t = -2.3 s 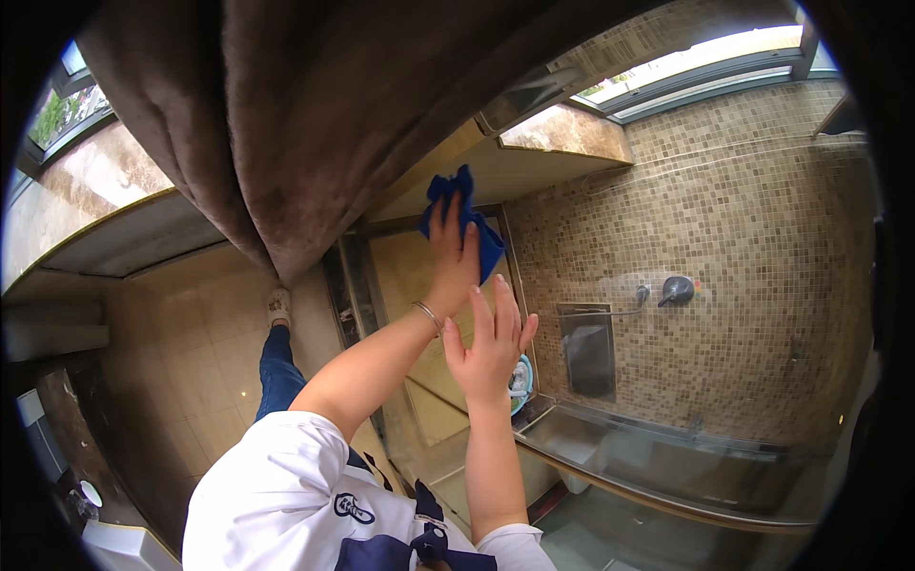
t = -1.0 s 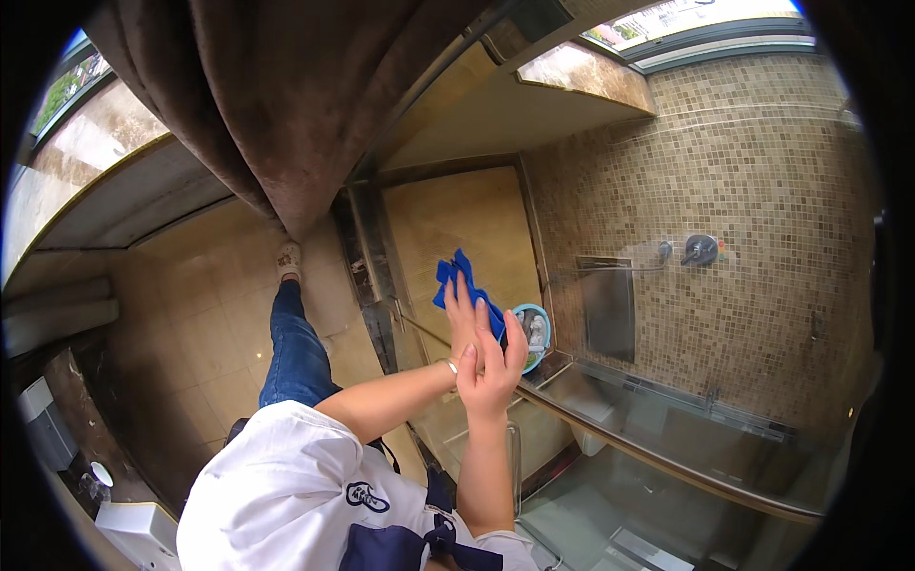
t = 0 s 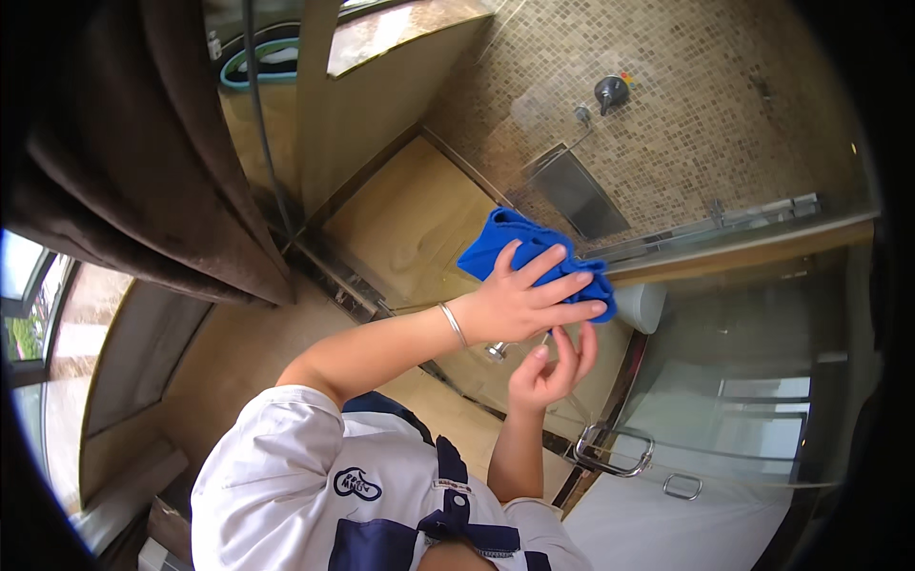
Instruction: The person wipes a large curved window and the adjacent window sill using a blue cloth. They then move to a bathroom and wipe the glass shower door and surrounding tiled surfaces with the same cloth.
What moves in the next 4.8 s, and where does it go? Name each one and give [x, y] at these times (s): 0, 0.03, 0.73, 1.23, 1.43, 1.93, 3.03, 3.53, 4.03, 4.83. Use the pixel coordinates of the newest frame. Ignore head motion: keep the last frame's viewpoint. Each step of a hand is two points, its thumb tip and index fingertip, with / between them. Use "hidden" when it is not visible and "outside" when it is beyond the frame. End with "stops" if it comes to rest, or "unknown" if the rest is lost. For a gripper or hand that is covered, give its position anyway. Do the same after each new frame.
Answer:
blue cloth: [532, 263] [546, 261] [766, 248] [697, 291] [819, 278] [831, 325] [843, 278] [778, 388] [787, 453] [748, 429]
left hand: [541, 315]/[571, 305] [557, 313]/[591, 304] [762, 297]/[805, 309] [677, 349]/[720, 345] [809, 300]/[860, 291] [816, 339]/[852, 348] [800, 322]/[845, 289] [707, 392]/[745, 396] [701, 422]/[731, 426] [706, 437]/[726, 441]
right hand: [539, 347]/[556, 328] [555, 348]/[573, 329] [595, 374]/[617, 362] [639, 375]/[665, 367] [667, 384]/[690, 373] [781, 420]/[811, 361] [825, 265]/[845, 246] [754, 362]/[789, 362] [791, 428]/[806, 441] [728, 426]/[743, 419]

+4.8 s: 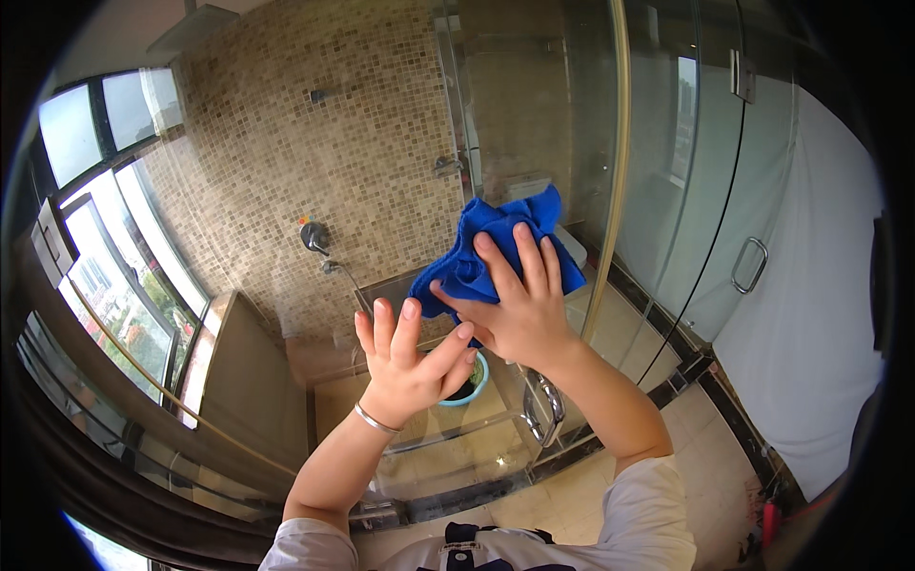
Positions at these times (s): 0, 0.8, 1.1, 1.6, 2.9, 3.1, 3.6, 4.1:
blue cloth: [497, 254] [528, 168] [545, 229] [534, 285] [299, 254] [303, 373] [331, 407] [228, 387]
left hand: [466, 350]/[468, 323] [462, 330]/[451, 295] [461, 332]/[453, 299] [456, 354]/[446, 321] [355, 439]/[315, 419] [347, 447]/[304, 433] [398, 411]/[349, 386] [262, 366]/[209, 360]
right hand: [457, 309]/[436, 288] [489, 193]/[469, 158] [501, 252]/[508, 212] [503, 293]/[502, 264] [283, 283]/[241, 270] [294, 409]/[265, 397] [365, 397]/[349, 386] [337, 408]/[319, 396]

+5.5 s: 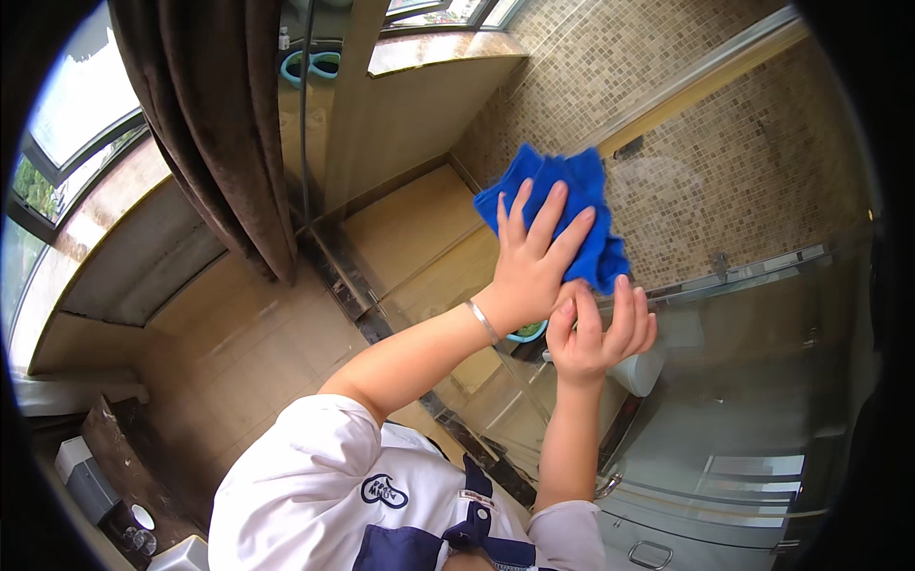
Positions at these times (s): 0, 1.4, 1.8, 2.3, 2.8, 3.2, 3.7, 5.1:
blue cloth: [555, 214] [598, 379] [594, 385] [558, 334] [544, 313] [460, 301] [557, 368] [596, 425]
glass shower door: [636, 343] [636, 343] [636, 343] [636, 343] [636, 343] [636, 343] [636, 343] [625, 381]
left hand: [583, 275]/[592, 215] [608, 417]/[621, 390] [612, 410]/[624, 387] [573, 349]/[579, 321] [573, 330]/[563, 295] [463, 293]/[445, 272] [575, 389]/[576, 364] [588, 436]/[604, 445]
right hand: [575, 301]/[586, 288] [599, 443]/[616, 425] [608, 457]/[627, 441] [569, 426]/[587, 408] [533, 399]/[543, 380] [492, 382]/[498, 366] [572, 440]/[584, 424] [577, 461]/[596, 464]

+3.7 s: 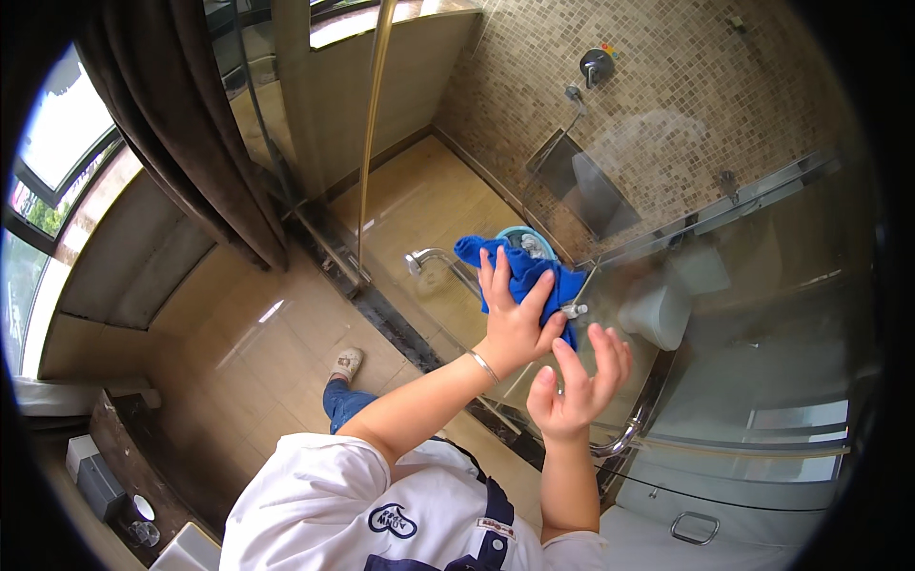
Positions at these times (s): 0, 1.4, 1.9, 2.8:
blue cloth: [523, 283] [597, 362] [606, 370] [710, 410]
glass shower door: [579, 250] [614, 291] [626, 285] [668, 310]
left hand: [555, 311]/[544, 271] [590, 378]/[614, 390] [594, 385]/[617, 394] [692, 430]/[716, 441]
right hand: [545, 368]/[558, 343] [584, 416]/[610, 418] [588, 420]/[606, 416] [623, 462]/[635, 459]

